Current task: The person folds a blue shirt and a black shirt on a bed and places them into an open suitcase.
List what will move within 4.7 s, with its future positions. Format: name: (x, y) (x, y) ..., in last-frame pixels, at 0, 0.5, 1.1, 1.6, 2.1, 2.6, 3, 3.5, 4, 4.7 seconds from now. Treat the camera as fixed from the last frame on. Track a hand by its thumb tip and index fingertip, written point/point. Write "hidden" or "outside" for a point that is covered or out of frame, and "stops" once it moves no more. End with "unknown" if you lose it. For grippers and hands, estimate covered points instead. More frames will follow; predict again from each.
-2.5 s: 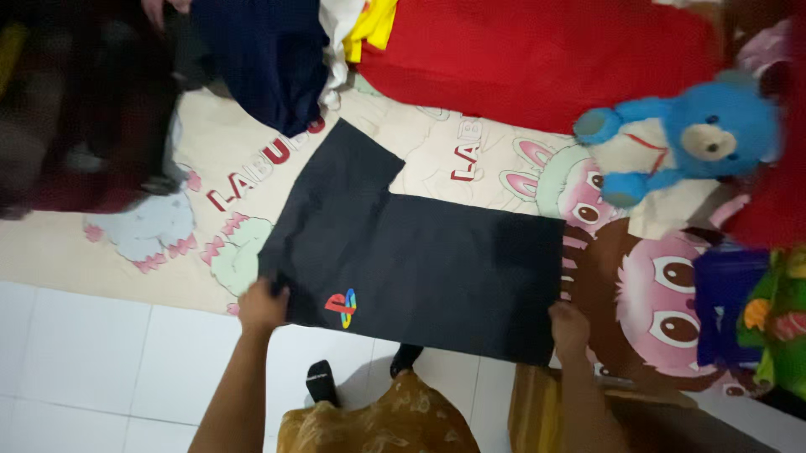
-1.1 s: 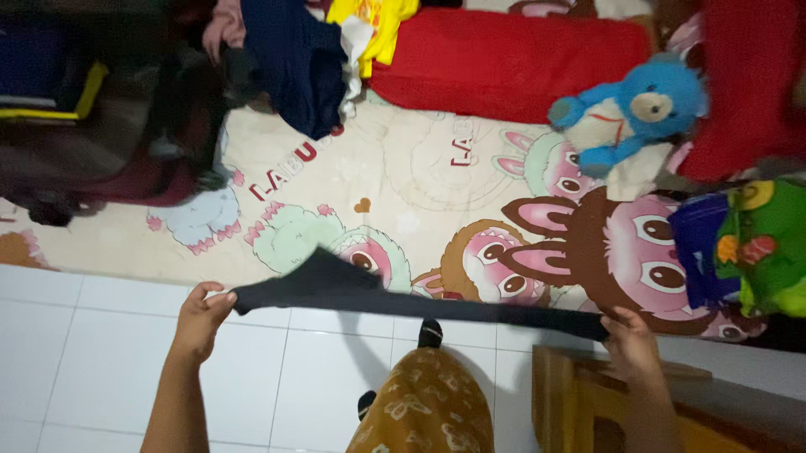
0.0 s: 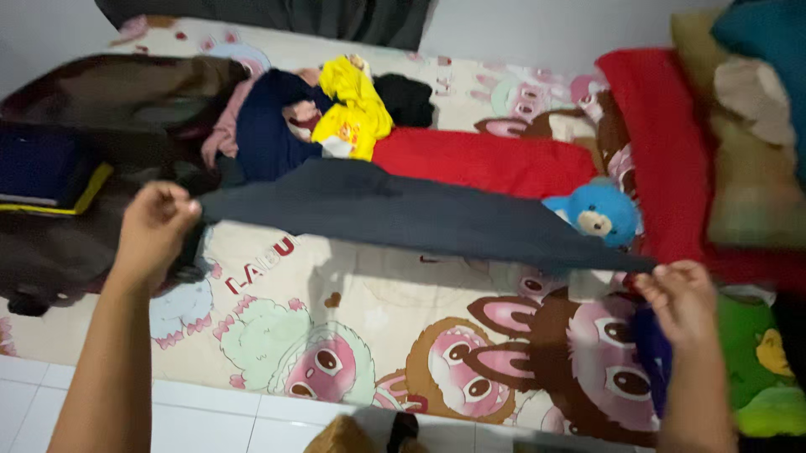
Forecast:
black t-shirt with colorful logo: (409, 214) (411, 284) (410, 313) (414, 309) (413, 302) (406, 320) (411, 334) (413, 331) (411, 326) (408, 333)
left hand: (198, 209)/(186, 202) (264, 332)/(265, 331) (254, 383)/(257, 379) (298, 272)/(286, 265) (329, 226)/(319, 218) (283, 297)/(287, 282) (283, 323)/(284, 308) (292, 320)/(285, 312) (289, 274)/(280, 268) (369, 339)/(358, 310)
right hand: (663, 271)/(673, 268) (561, 355)/(566, 351) (551, 406)/(561, 395) (535, 279)/(536, 274) (518, 256)/(517, 247) (536, 310)/(535, 301) (543, 330)/(542, 323) (526, 326)/(536, 311) (505, 308)/(521, 294) (522, 328)/(527, 322)

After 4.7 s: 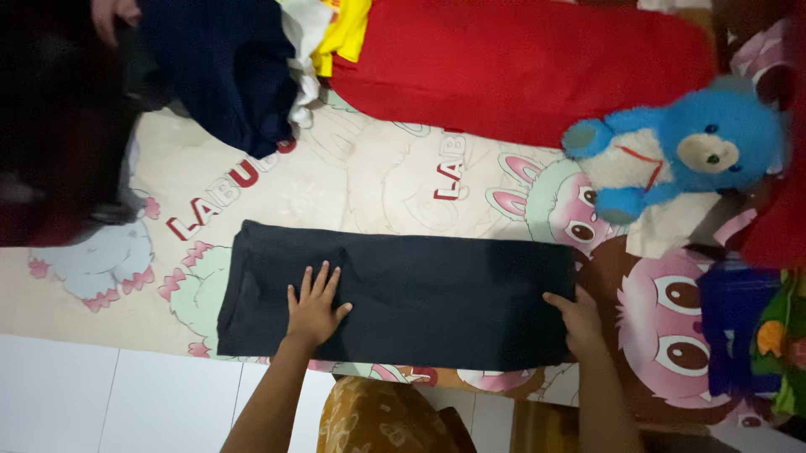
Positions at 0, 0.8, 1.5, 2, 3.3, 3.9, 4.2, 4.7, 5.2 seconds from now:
black t-shirt with colorful logo: (401, 298) (284, 294) (288, 299) (289, 293) (297, 282) (278, 293) (245, 318) outside outside
left hand: (351, 305)/(336, 268) (259, 292)/(259, 272) (234, 294)/(210, 271) (273, 304)/(266, 273) (275, 303)/(286, 300) (278, 320)/(275, 298) (257, 296)/(284, 287) (204, 405)/(287, 352) outside
right hand: (543, 297)/(547, 285) (336, 345)/(346, 304) (353, 318)/(362, 286) (372, 310)/(401, 276) (316, 320)/(323, 303) (304, 311)/(310, 285) (251, 404)/(244, 358) (397, 398)/(366, 380) outside

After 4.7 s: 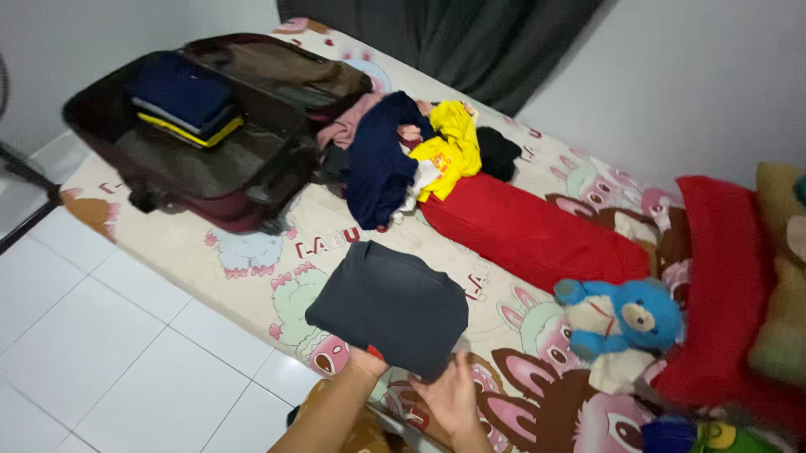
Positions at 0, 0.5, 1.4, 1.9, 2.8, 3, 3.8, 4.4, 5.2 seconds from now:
black t-shirt with colorful logo: (390, 306) (292, 350) (79, 270) (115, 174) (194, 90) (202, 107) (186, 96) (171, 87) (171, 87)
left hand: (400, 289)/(429, 290) (145, 360)/(214, 323) outside (18, 142)/(30, 139) (149, 64)/(157, 57) (162, 86)/(169, 76) (140, 87)/(148, 66) (115, 95)/(133, 77) (98, 215)/(122, 197)
right hand: (456, 354)/(434, 348) (362, 314)/(355, 315) (151, 236)/(153, 239) (177, 158)/(181, 158) (218, 86)/(223, 81) (222, 108)/(231, 102) (217, 135)/(232, 127) (162, 142)/(180, 123) (151, 333)/(176, 295)

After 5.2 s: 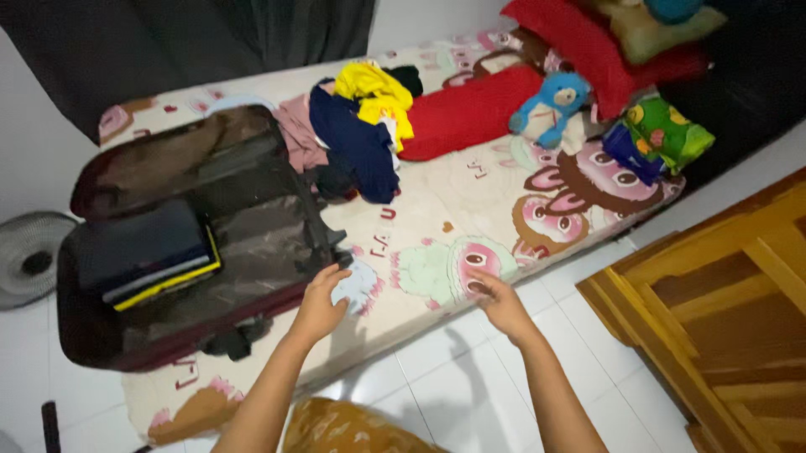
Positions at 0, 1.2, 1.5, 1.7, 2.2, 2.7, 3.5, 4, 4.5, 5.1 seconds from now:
navy blue t-shirt: (358, 145) (358, 145) (358, 145) (359, 145) (373, 89) (382, 118) (418, 171) (403, 168) (434, 173) (417, 160)
left hand: (345, 300)/(347, 272) (367, 199)/(362, 185) (372, 185)/(366, 170) (378, 190)/(370, 177) (379, 171)/(369, 159) (399, 137)/(392, 130) (380, 201)/(368, 183) (421, 163)/(417, 142) (389, 167)/(388, 170) (408, 145)/(398, 138)
right hand: (479, 305)/(466, 272) (433, 198)/(424, 196) (399, 188)/(390, 182) (389, 190)/(383, 184) (400, 67)/(393, 61) (424, 134)/(411, 126) (495, 131)/(494, 127) (421, 180)/(419, 145) (467, 146)/(455, 140) (446, 164)/(441, 161)

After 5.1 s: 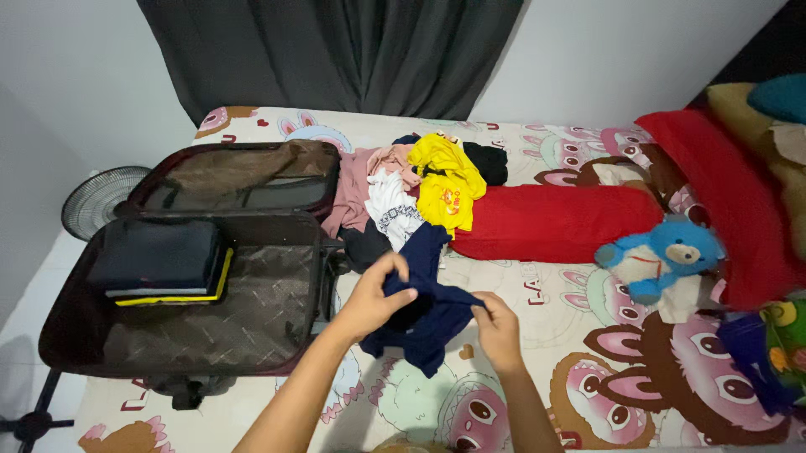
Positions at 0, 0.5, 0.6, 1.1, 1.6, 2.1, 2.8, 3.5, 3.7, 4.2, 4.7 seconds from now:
navy blue t-shirt: (422, 308) (437, 336) (439, 331) (454, 315) (469, 330) (451, 331) (465, 333) (568, 439) outside outside outside
left hand: (412, 290)/(400, 278) (442, 345)/(432, 349) (450, 358)/(444, 359) (456, 306)/(461, 308) (467, 327)/(456, 281) (431, 320)/(438, 307) (458, 360)/(449, 342) (468, 387)/(468, 379) (483, 432)/(479, 426) outside outside
right hand: (471, 309)/(466, 302) (464, 312)/(471, 310) (467, 317)/(474, 315) (480, 334)/(486, 320) (494, 340)/(501, 332) (488, 340)/(489, 336) (551, 373)/(545, 361) outside/(670, 443) outside outside outside

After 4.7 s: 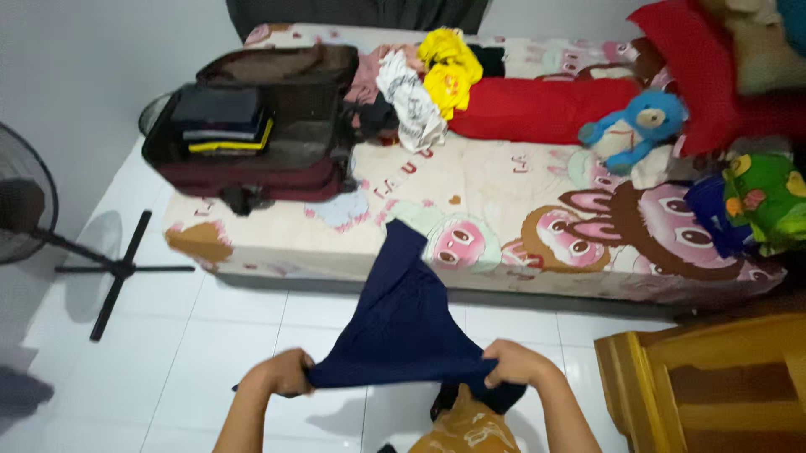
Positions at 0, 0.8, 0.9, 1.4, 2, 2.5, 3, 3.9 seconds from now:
navy blue t-shirt: (403, 330) (426, 334) (432, 337) (484, 312) (542, 185) (607, 90) (555, 105) (527, 177)
left hand: (311, 391)/(308, 380) (278, 290)/(283, 280) (303, 293)/(304, 286) (355, 268)/(339, 253) (363, 85)/(362, 66) outside (417, 43)/(420, 37) (491, 207)/(488, 211)
right hand: (495, 386)/(493, 377) (593, 290)/(590, 281) (595, 294)/(595, 286) (632, 302)/(630, 300) (726, 155)/(716, 154) outside (666, 175)/(667, 168) (539, 224)/(524, 242)

